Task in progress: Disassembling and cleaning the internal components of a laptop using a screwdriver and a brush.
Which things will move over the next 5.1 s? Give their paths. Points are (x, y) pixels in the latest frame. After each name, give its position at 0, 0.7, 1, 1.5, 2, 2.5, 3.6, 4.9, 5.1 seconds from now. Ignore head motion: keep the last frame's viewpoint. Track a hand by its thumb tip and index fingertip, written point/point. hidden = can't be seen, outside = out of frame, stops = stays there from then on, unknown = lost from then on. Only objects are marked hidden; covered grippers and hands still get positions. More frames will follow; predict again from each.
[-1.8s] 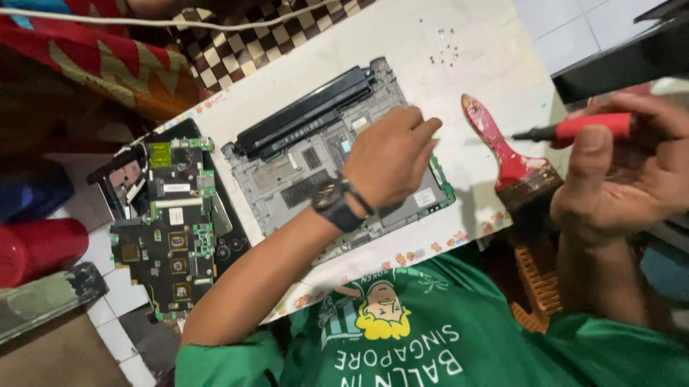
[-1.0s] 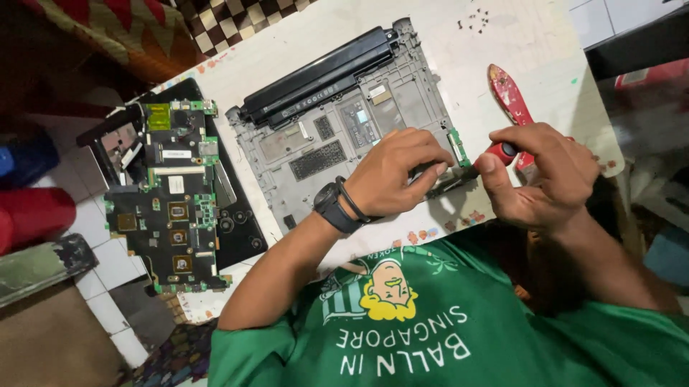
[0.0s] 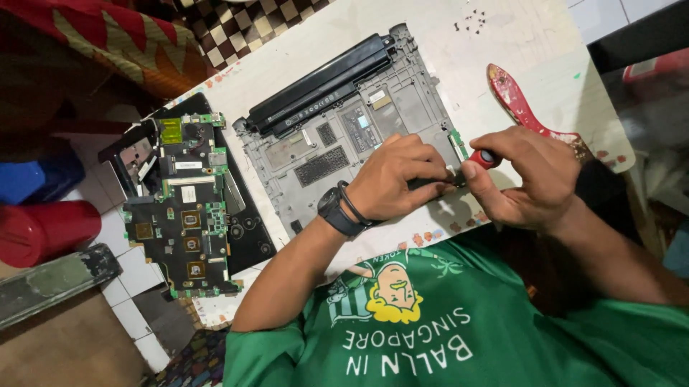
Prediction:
red-handled screwdriver: (477, 162) (466, 178) (461, 184) (454, 189) (449, 194) (452, 187) (457, 185) (457, 184) (466, 179)
right hand: (469, 161)/(476, 145) (461, 180)/(467, 161) (461, 186)/(459, 170) (439, 193)/(450, 174) (445, 200)/(446, 178) (440, 199)/(467, 172) (454, 192)/(467, 171) (474, 197)/(459, 163) (455, 186)/(452, 157)

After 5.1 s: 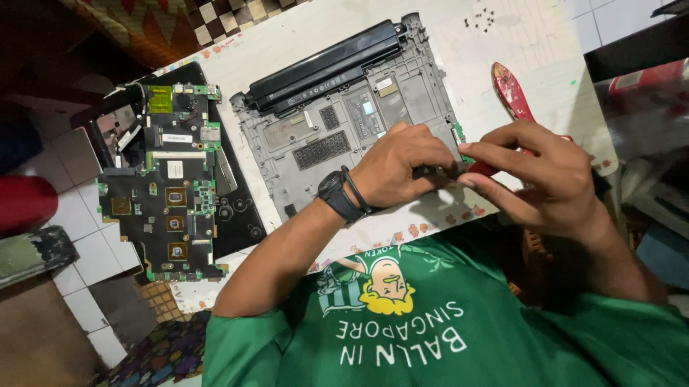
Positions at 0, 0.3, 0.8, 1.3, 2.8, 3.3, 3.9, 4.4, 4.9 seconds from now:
red-handled screwdriver: (476, 169) (473, 171) (468, 175) (465, 174) (556, 47) (539, 57) (540, 57) (547, 59) (555, 55)
left hand: (455, 181)/(452, 176) (447, 179)/(456, 174) (456, 185)/(459, 173) (455, 187)/(461, 172) (459, 159)/(466, 128) (469, 168)/(468, 141) (466, 39)/(489, 22) (460, 31)/(473, 38) (457, 44)/(468, 18)
right hand: (463, 175)/(465, 145) (469, 185)/(469, 134) (480, 188)/(472, 157) (475, 189)/(468, 147) (571, 61)/(600, 45) (544, 68)/(566, 55) (550, 70)/(571, 59) (558, 70)/(577, 61) (567, 66)/(587, 59)

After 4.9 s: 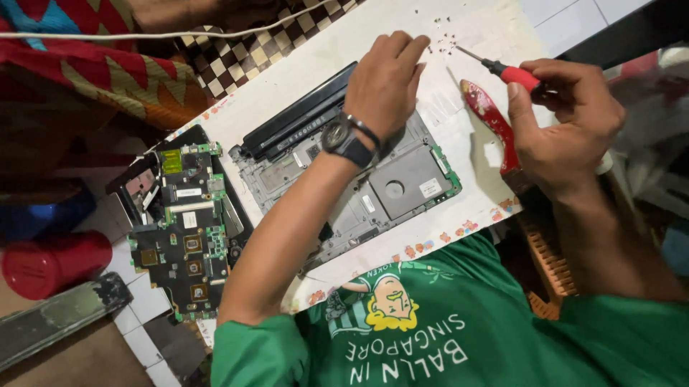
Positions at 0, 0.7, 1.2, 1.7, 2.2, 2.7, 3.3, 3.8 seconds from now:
red-handled screwdriver: (503, 71) (472, 135) (463, 130) (462, 128) (467, 125) (474, 125) (468, 152) (412, 148)
small L-shaped green circuit board: (446, 167) (446, 167) (446, 167) (446, 167) (446, 167) (449, 171) (398, 190) (331, 211)
left hand: (421, 68)/(427, 44) (437, 204)/(407, 152) (442, 202)/(421, 146) (450, 201)/(430, 140) (450, 198)/(430, 142) (451, 203)/(434, 142) (397, 220)/(397, 159) (326, 246)/(347, 171)
right hand: (517, 79)/(534, 70) (520, 98)/(530, 78) (500, 95)/(510, 79) (493, 96)/(504, 84) (502, 87)/(510, 80) (515, 85)/(522, 76) (482, 122)/(480, 101) (469, 131)/(481, 119)

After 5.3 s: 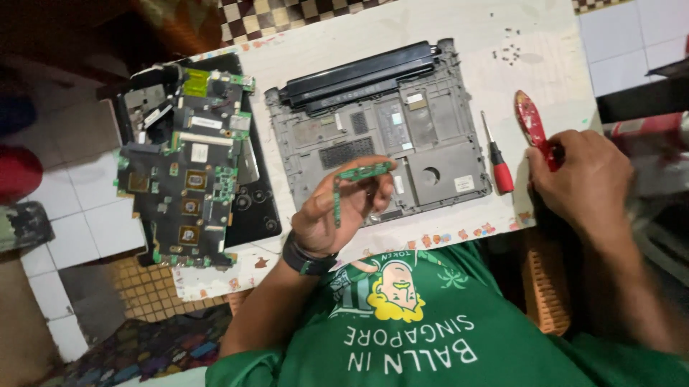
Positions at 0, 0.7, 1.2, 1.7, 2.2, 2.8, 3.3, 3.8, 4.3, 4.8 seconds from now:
red-handled paintbrush: (547, 153) (499, 202) (519, 190) (516, 165) (509, 178) (522, 179) (535, 200) (518, 170) (512, 160) (564, 127)
small L-shaped green circuit board: (355, 174) (370, 180) (380, 183) (398, 185) (396, 198) (406, 189) (398, 179) (416, 162) (409, 171) (408, 168)
left hand: (333, 203)/(390, 165) (377, 212)/(423, 173) (379, 206)/(419, 165) (394, 211)/(424, 160) (391, 226)/(424, 169) (400, 228)/(415, 161) (405, 215)/(388, 144) (406, 201)/(419, 179) (404, 188)/(399, 157) (400, 182)/(400, 177)
right hand: (532, 148)/(554, 147) (539, 192)/(572, 176) (573, 188)/(582, 187) (560, 160)/(582, 148) (545, 167)/(567, 160) (564, 173)/(595, 164) (602, 202)/(602, 167) (567, 161)/(581, 135) (559, 153)/(562, 131) (612, 122)/(608, 109)

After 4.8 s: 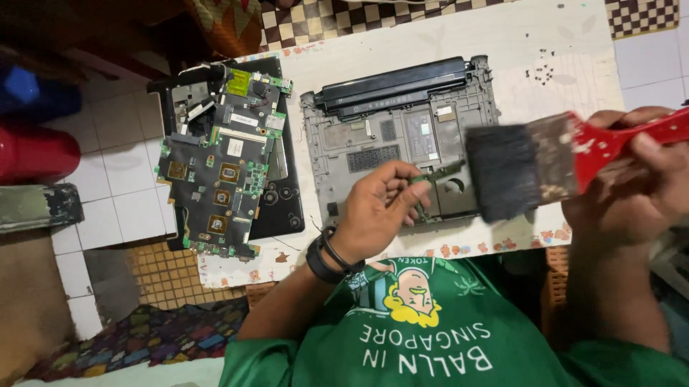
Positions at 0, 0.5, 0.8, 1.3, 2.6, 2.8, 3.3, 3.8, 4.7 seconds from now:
red-handled paintbrush: (592, 147) (514, 159) (549, 138) (510, 163) (525, 160) (522, 159) (511, 180) (547, 162) (545, 183)
small L-shaped green circuit board: (433, 176) (433, 170) (427, 163) (412, 157) (416, 173) (412, 175) (404, 149) (421, 178) (421, 184)
left hand: (424, 189)/(424, 184) (418, 185)/(421, 174) (416, 185)/(417, 181) (414, 181)/(414, 174) (423, 188)/(402, 141) (420, 187)/(419, 144) (394, 182)/(402, 137) (406, 190)/(429, 158) (402, 187)/(437, 159)
right hand: (643, 145)/(639, 133) (549, 152)/(544, 138) (591, 134)/(601, 124) (551, 155)/(546, 138) (568, 157)/(569, 133) (562, 156)/(562, 134) (554, 181)/(553, 156) (583, 169)/(614, 161) (596, 188)/(617, 173)

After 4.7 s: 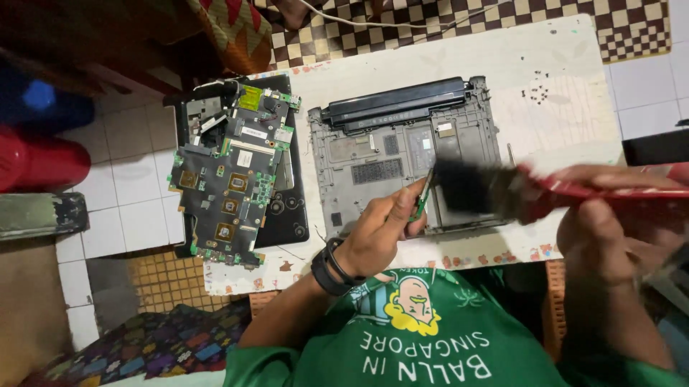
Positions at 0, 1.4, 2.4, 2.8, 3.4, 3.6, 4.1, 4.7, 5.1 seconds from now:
red-handled paintbrush: (544, 195) (532, 188) (523, 177) (533, 179) (514, 193) (512, 194) (517, 197) (505, 199) (523, 203)
small L-shaped green circuit board: (424, 193) (422, 199) (417, 189) (416, 184) (411, 203) (410, 204) (407, 209) (411, 221) (409, 215)
left hand: (406, 195)/(440, 171) (410, 193)/(447, 182) (404, 191)/(437, 169) (398, 188)/(428, 165) (400, 192)/(420, 152) (415, 211)/(412, 159) (431, 234)/(419, 169) (441, 256)/(433, 186) (442, 240)/(427, 183)
right hand: (592, 199)/(612, 185) (574, 192)/(591, 174) (545, 182)/(552, 167) (564, 187)/(583, 172) (548, 197)/(557, 178) (547, 199)/(557, 182) (549, 205)/(564, 188) (540, 207)/(551, 189) (564, 209)/(579, 197)

